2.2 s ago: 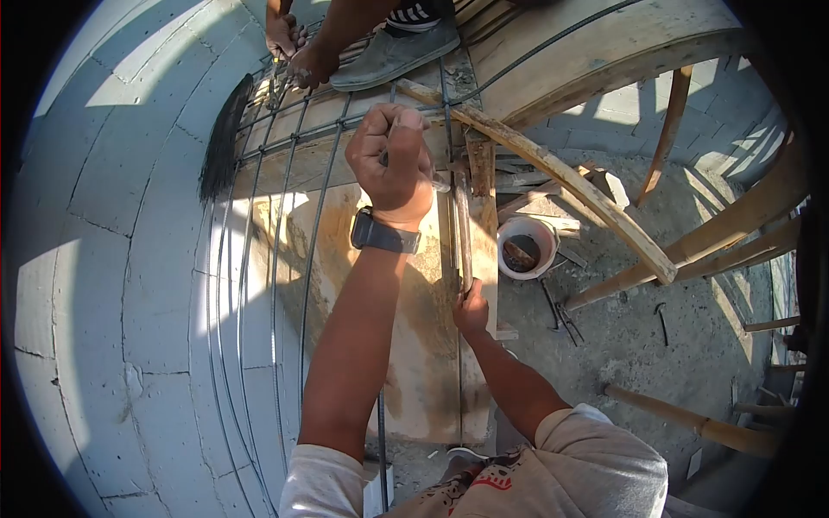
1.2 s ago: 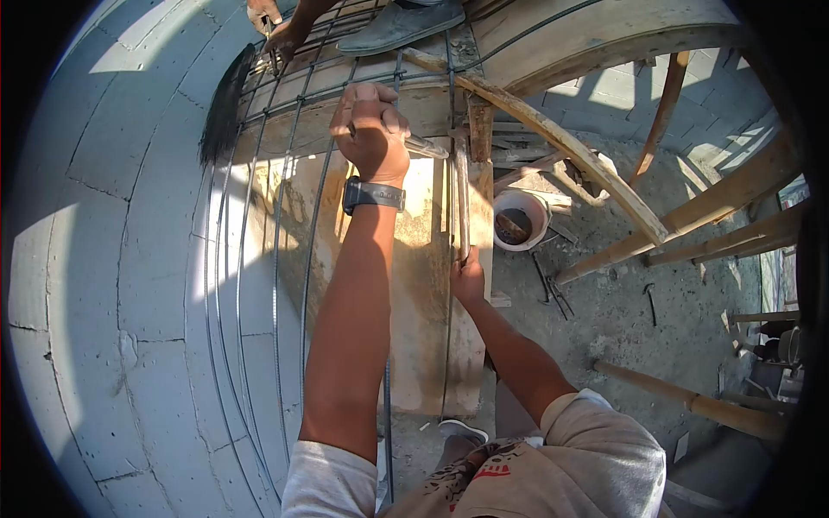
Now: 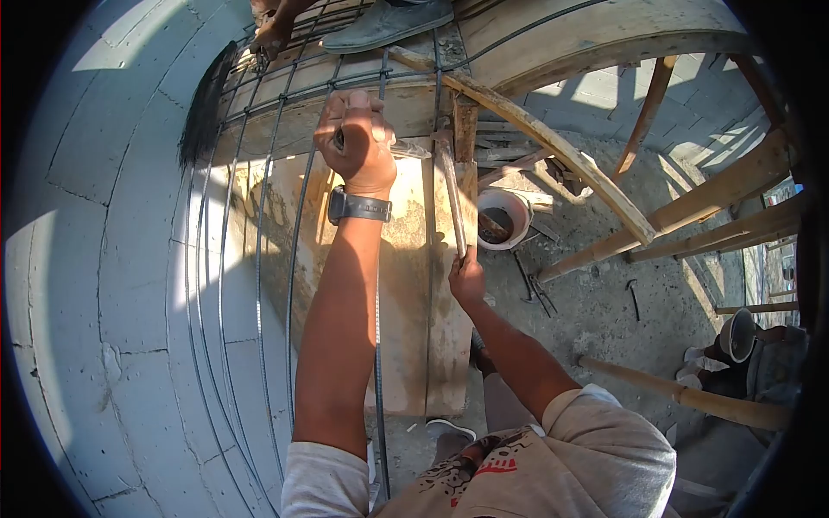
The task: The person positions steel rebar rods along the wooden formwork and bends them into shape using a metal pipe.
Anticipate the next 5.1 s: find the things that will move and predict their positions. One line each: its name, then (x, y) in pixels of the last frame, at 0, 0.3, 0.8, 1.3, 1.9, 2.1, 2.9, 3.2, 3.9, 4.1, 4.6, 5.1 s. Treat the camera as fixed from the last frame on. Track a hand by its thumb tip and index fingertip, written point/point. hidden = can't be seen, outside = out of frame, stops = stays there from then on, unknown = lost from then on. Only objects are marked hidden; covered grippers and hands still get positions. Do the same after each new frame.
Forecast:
shiny steel pipe bender: (396, 149) (389, 139) (400, 140) (391, 134) (397, 146) (416, 166) (487, 455) (504, 505) (577, 439) (544, 421) (505, 373) (407, 63)
dark rusty pipe bender: (453, 203) (445, 204) (440, 204) (442, 202) (466, 210) (469, 215) (504, 286) (523, 372) (566, 359) (600, 331) (635, 24) outside
long steel rebar rod: (431, 278) (420, 270) (421, 261) (410, 272) (437, 278) (446, 269) stops
left hand: (360, 91)/(375, 109) (363, 89)/(377, 99) (357, 78)/(373, 94) (358, 71)/(368, 85) (378, 101)/(376, 110) (449, 159)/(428, 154) (534, 437)/(501, 419) (539, 498)/(512, 489) (601, 431)/(586, 431) (566, 402)/(554, 405) (494, 472)/(456, 397) (408, 108)/(361, 90)
right hand: (454, 257)/(462, 255) (445, 256)/(452, 254) (442, 256)/(450, 255) (444, 254)/(451, 248) (467, 263)/(474, 265) (469, 262)/(479, 273) (481, 294)/(485, 307) (515, 405)/(509, 407) (582, 387)/(577, 372) (623, 365)/(603, 342) outside/(663, 45) outside

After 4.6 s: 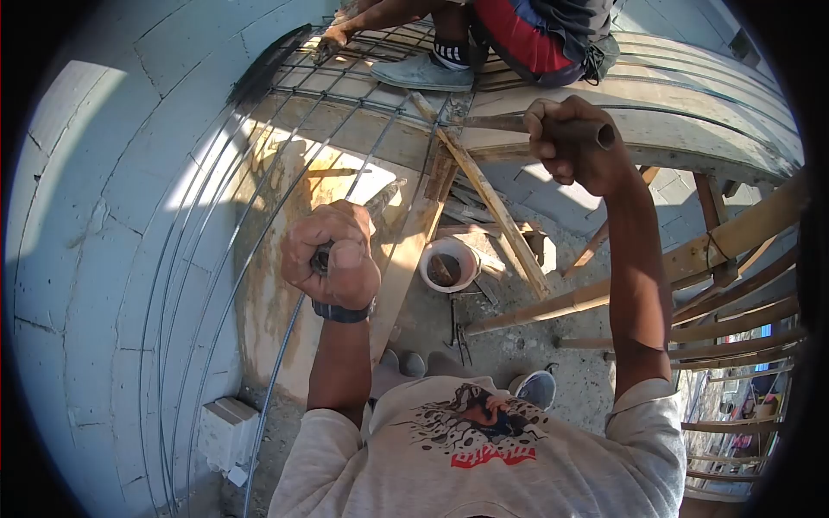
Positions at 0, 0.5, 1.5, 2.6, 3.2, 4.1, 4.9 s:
shiny steel pipe bender: (363, 215) (386, 119) (384, 185) (402, 254) (401, 236) (401, 230) (407, 231)
dark rusty pipe bender: (521, 123) (477, 53) (468, 45) (478, 50) (473, 49) (469, 51) (458, 61)
left hand: (345, 246)/(344, 232) (375, 137)/(365, 123) (370, 257)/(383, 241) (408, 282)/(400, 290) (400, 262)/(394, 273) (398, 260)/(391, 271) (400, 262)/(396, 267)
right hand: (552, 107)/(537, 137) (479, 15)/(482, 44) outside/(482, 18) outside outside outside outside

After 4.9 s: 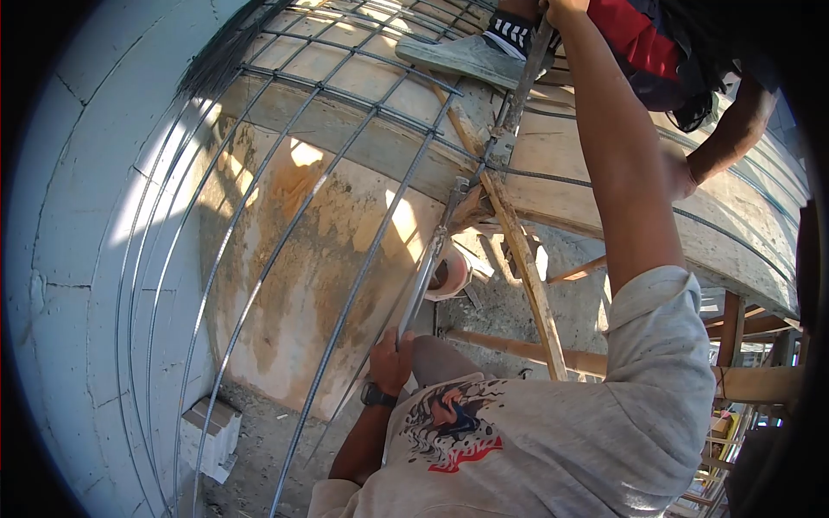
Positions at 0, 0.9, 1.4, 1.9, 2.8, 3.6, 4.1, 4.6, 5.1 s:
shiny steel pipe bender: (418, 290) (425, 294) (412, 303) (422, 289) (410, 282) (418, 284) (409, 280) (401, 276) (410, 276)
dark rusty pipe bender: (528, 75) (528, 72) (532, 79) (531, 81) (539, 79) (547, 73) (542, 78) (538, 83) (544, 80)
long steel rebar rod: (394, 308) (403, 310) (395, 312) (399, 311) (393, 301) (393, 306) (389, 297) (386, 290) (394, 287)
left hand: (410, 333)/(402, 332) (415, 362)/(397, 343) (406, 358)/(392, 348) (412, 351)/(395, 338) (405, 329)/(386, 332) (409, 344)/(387, 345) unknown

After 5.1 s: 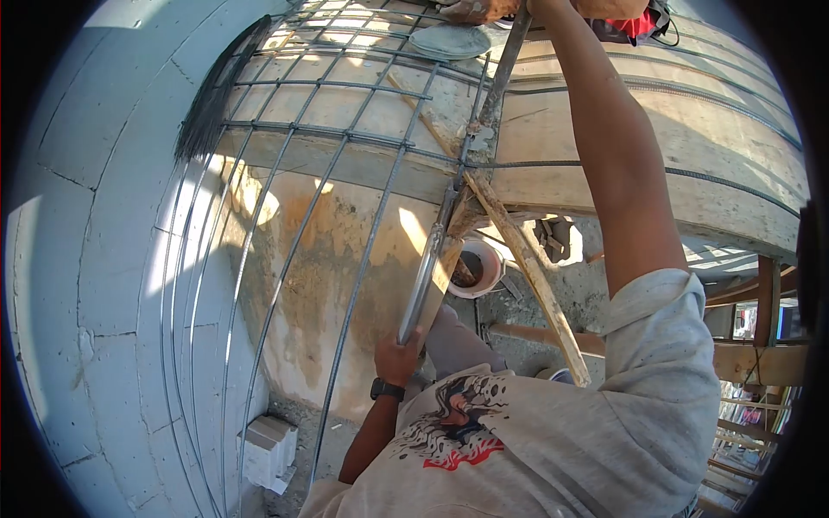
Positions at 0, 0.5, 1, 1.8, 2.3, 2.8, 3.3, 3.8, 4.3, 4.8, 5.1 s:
shiny steel pipe bender: (420, 285) (395, 329) (391, 406) (468, 419) (470, 435) (452, 444) (463, 436) (476, 414) stops
dark rusty pipe bender: (508, 60) (515, 76) (496, 399) (474, 426) (474, 440) (456, 447) (463, 440) (470, 417) (474, 421) stops
long steel rebar rod: (412, 295) (402, 317) (405, 338) (405, 338) (409, 275) (408, 262) (380, 268) (355, 291) (344, 309) (347, 297) (331, 310)
left hand: (420, 328)/(408, 337) (396, 360)/(377, 365) (397, 434)/(394, 440) (442, 438)/(436, 429) (385, 379)/(378, 381) stops

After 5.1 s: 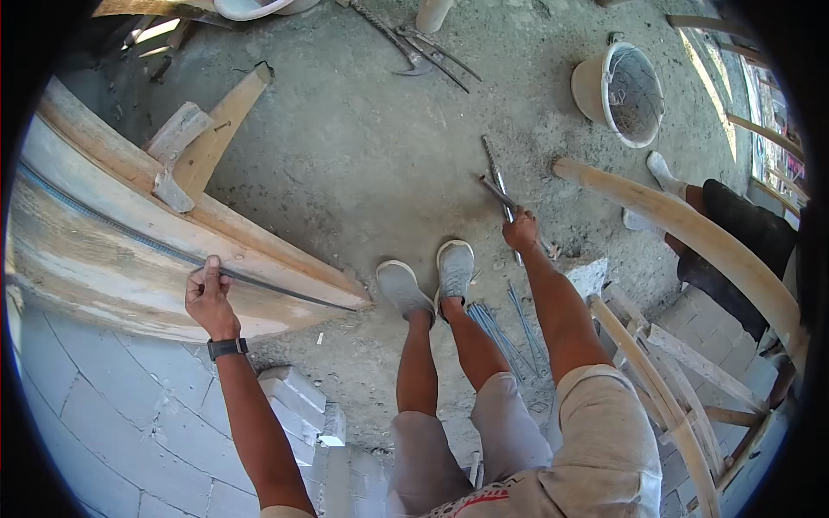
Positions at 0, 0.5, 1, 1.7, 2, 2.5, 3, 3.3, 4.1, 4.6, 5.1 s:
shiny steel pipe bender: (504, 201) (494, 216) (486, 252) hidden hidden hidden hidden hidden hidden hidden hidden
dark rusty pipe bender: (516, 212) (503, 238) (487, 251) hidden hidden hidden hidden hidden hidden hidden hidden
long steel rebar rod: (123, 229) (105, 229) (111, 171) (189, 51) stops
right hand: (505, 223)/(517, 208) (503, 243)/(507, 226) (480, 256)/(491, 245) unknown

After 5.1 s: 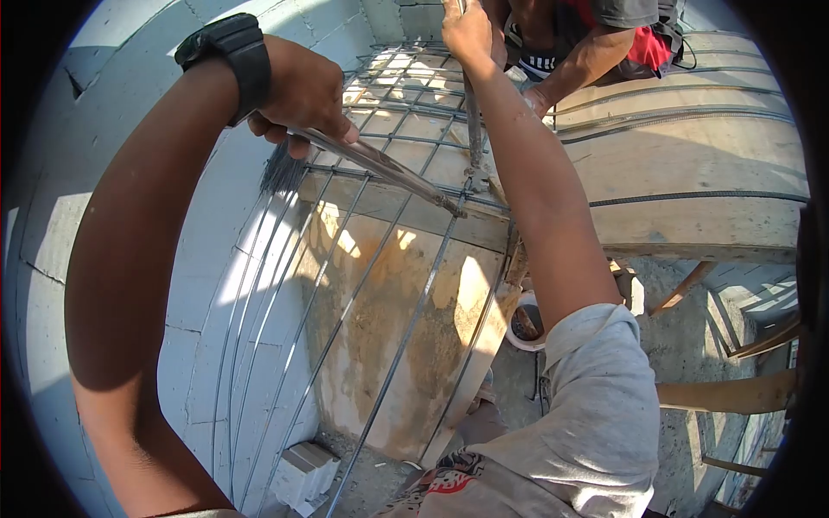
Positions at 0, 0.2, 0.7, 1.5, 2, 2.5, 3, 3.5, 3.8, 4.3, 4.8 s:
shiny steel pipe bender: (363, 158) (373, 128) (362, 178) (343, 257) (315, 289) (378, 292) (397, 321) (406, 333) (393, 329) (395, 349) (365, 349)
dark rusty pipe bender: (470, 93) (469, 91) (468, 99) (470, 102) (489, 110) (491, 111) (495, 109) (500, 114) (499, 101) (496, 100) (395, 134)
long steel rebar rod: (409, 330) (409, 330) (416, 329) (429, 340) (423, 343) (450, 237) (420, 316) (414, 309) (410, 308) (400, 323) (400, 323)
left hand: (354, 134)/(308, 145) (377, 109)/(330, 113) (352, 164)/(313, 163) (329, 284)/(325, 283) (305, 328)/(296, 298) (436, 424)/(381, 382) (438, 452)/(394, 429) (414, 423)/(398, 416) (435, 446)/(387, 433) (447, 440)/(398, 436) (413, 443)/(378, 436)
right hand: outside/(457, 9) outside/(458, 9) outside/(453, 11) outside/(455, 6) (487, 4)/outside outside outside outside outside outside (346, 62)/(375, 59)

